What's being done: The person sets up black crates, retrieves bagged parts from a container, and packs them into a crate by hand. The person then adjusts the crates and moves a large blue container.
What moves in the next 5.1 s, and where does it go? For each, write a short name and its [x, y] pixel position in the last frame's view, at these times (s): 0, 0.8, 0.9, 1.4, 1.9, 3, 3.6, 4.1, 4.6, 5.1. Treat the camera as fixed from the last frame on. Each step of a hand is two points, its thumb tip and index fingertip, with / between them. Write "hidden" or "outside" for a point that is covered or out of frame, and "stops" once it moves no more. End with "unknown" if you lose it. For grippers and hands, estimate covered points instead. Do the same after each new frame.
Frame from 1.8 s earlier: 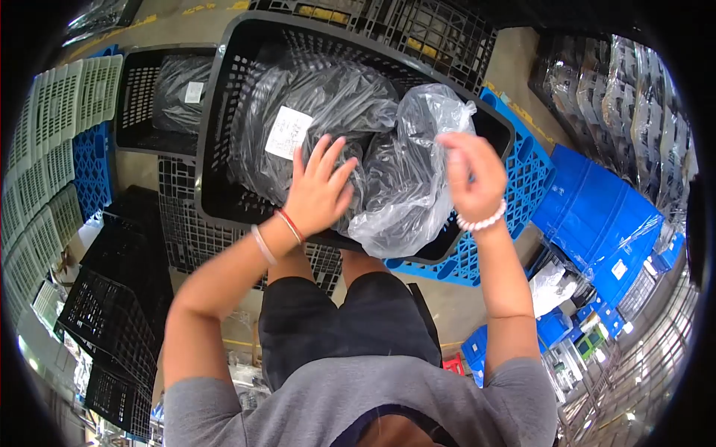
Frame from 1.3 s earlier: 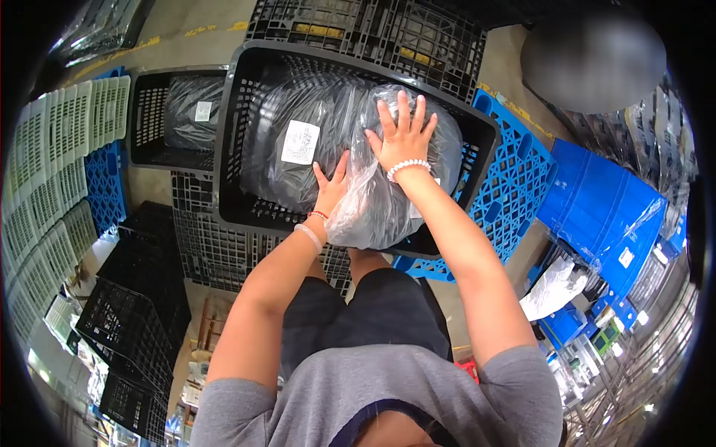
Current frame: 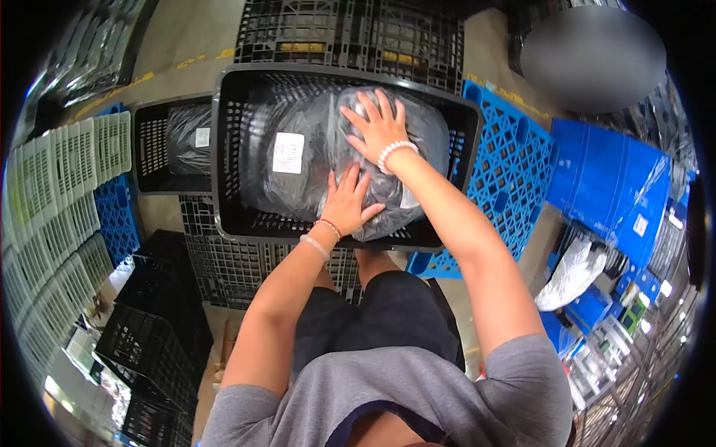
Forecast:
clear plastic bag of dark parts with white label: [388, 160] [372, 163] [363, 168] [372, 159] [382, 154] [381, 172] [411, 174] [393, 170] [386, 160] [390, 156]
left hand: [379, 206]/[367, 176] [325, 202]/[307, 178] [275, 175]/[253, 167] [268, 163]/[249, 158] [373, 228]/[360, 186] [452, 125]/[434, 110] [447, 133]/[442, 116] [446, 134]/[446, 124] [393, 140]/[379, 110] [366, 225]/[357, 189]
right hand: [353, 136]/[346, 107] [345, 132]/[340, 106] [321, 131]/[315, 108] [309, 115]/[309, 94] [370, 137]/[374, 106] [419, 217]/[403, 218] [439, 229]/[414, 220] [427, 220]/[410, 209] [430, 212]/[413, 198] [419, 204]/[445, 179]

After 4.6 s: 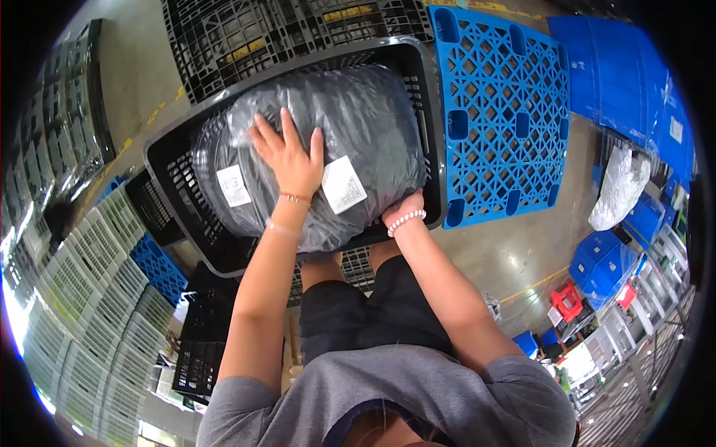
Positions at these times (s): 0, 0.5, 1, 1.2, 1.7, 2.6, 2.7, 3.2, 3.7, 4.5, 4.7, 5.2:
clear plastic bag of dark parts with white label: [333, 151] [318, 157] [323, 150] [303, 155] [309, 149] [302, 165] [286, 177] [301, 164] [291, 170] [371, 151] [377, 157] [375, 157]
left hand: [320, 133]/[285, 111] [321, 241]/[293, 211] [303, 233]/[303, 233] [319, 239]/[297, 220] [345, 226]/[308, 191] [311, 229]/[304, 231] [301, 241]/[294, 241] [309, 234]/[308, 237] [271, 214]/[254, 202] [406, 114]/[412, 104] [415, 116]/[418, 106] [408, 101]/[415, 99]
right hand: [417, 182]/[394, 171] [376, 195]/[396, 156] [365, 191]/[377, 144] [357, 204]/[351, 146] [353, 193]/[348, 139] [274, 137]/[255, 111] [256, 136]/[236, 115] [256, 137]/[234, 116] [269, 127]/[256, 118] [377, 178]/[388, 146] stops

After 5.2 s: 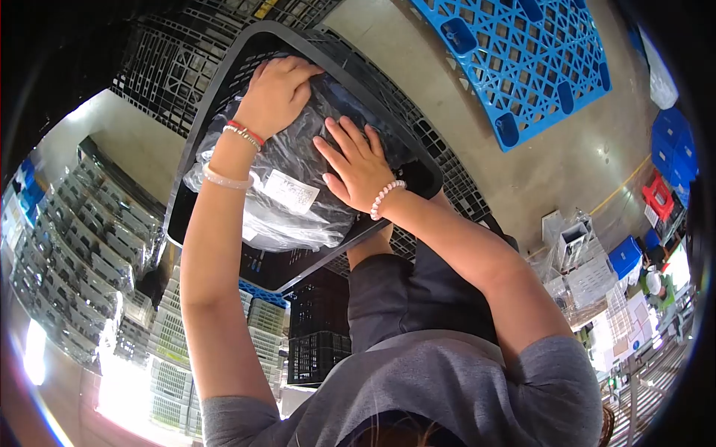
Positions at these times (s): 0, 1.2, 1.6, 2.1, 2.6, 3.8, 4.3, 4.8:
clear plastic bag of dark parts with white label: [308, 162] [301, 162] [303, 157] [305, 159] [303, 158] [292, 156] [283, 172] [283, 172]
left hand: [305, 82]/[317, 70] [321, 89]/[320, 78] [317, 90]/[317, 77] [312, 87]/[321, 74] [308, 83]/[321, 71] [297, 174]/[292, 152] [326, 328]/[324, 320] [325, 324]/[326, 319]
right hand: [329, 176]/[320, 141] [327, 175]/[317, 140] [337, 172]/[324, 143] [365, 179]/[350, 153] [364, 180]/[350, 153] [364, 179]/[349, 154] [363, 184]/[347, 164] [496, 268]/[500, 258]

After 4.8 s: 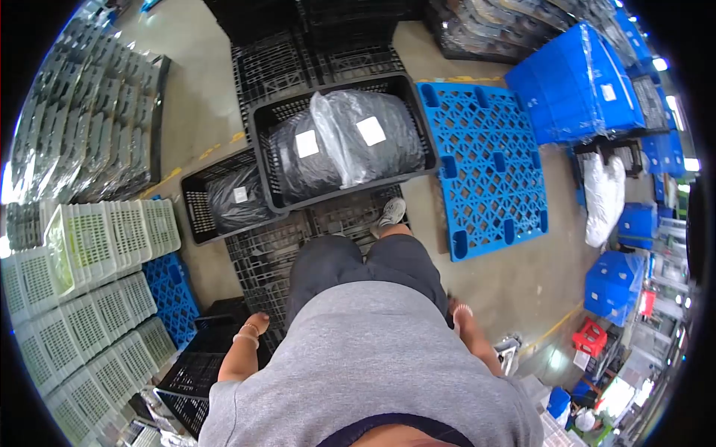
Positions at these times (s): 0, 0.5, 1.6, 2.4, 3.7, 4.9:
left hand: [265, 314]/[266, 314] [312, 235]/[311, 228] [658, 370]/[654, 364] unknown
right hand: [451, 299]/[453, 294] [455, 311]/[454, 308] [488, 315]/[484, 316] [492, 305]/[488, 305] [569, 277]/[564, 278] [598, 204]/[595, 204]

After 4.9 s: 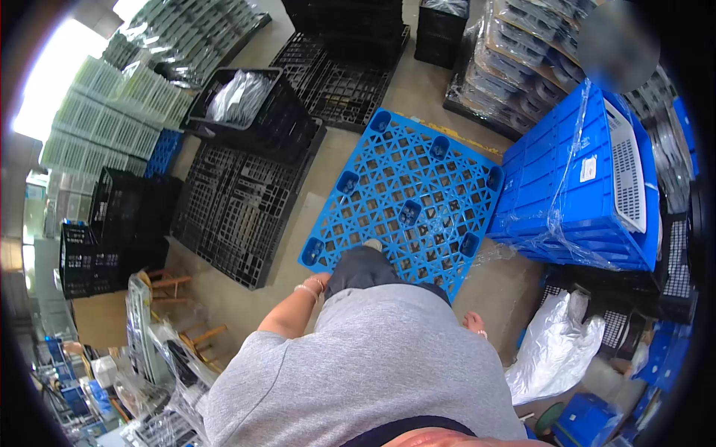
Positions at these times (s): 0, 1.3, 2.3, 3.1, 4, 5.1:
left hand: [333, 283]/[333, 280] [300, 254]/[303, 254] [313, 347]/[314, 345] [272, 288]/[274, 287] [297, 298]/[297, 297] [282, 254]/[283, 254]
right hand: [467, 314]/[466, 313] [438, 287]/[439, 287] [459, 281]/[459, 283] [421, 234]/[425, 235] [433, 208]/[435, 210] [405, 162]/[409, 164]

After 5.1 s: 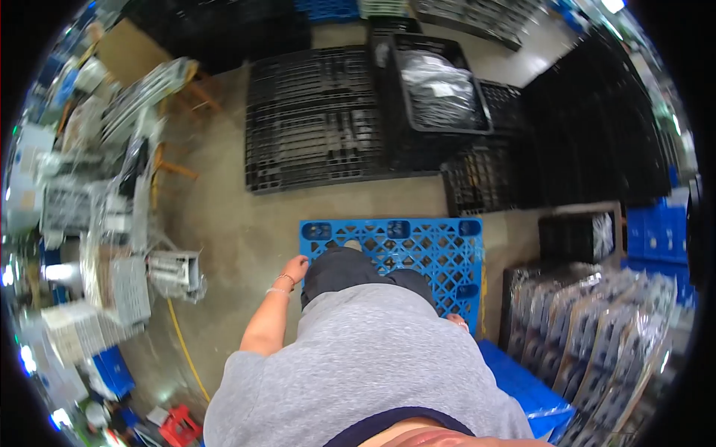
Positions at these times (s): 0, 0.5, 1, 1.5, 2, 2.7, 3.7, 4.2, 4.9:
left hand: [307, 262]/[307, 259] [304, 266]/[303, 264] [371, 296]/[366, 294] [388, 331]/[385, 331] [379, 316]/[374, 315] [369, 306]/[365, 305] [394, 328]/[389, 328] [386, 345]/[382, 343] [358, 352]/[356, 351]
right hand: [446, 314]/[445, 315] [456, 278]/[456, 278] [493, 233]/[492, 234] [460, 205]/[456, 204] [472, 208]/[471, 210] [477, 212]/[475, 213] [461, 138]/[458, 134] [457, 170]/[455, 157] [387, 175]/[387, 179]

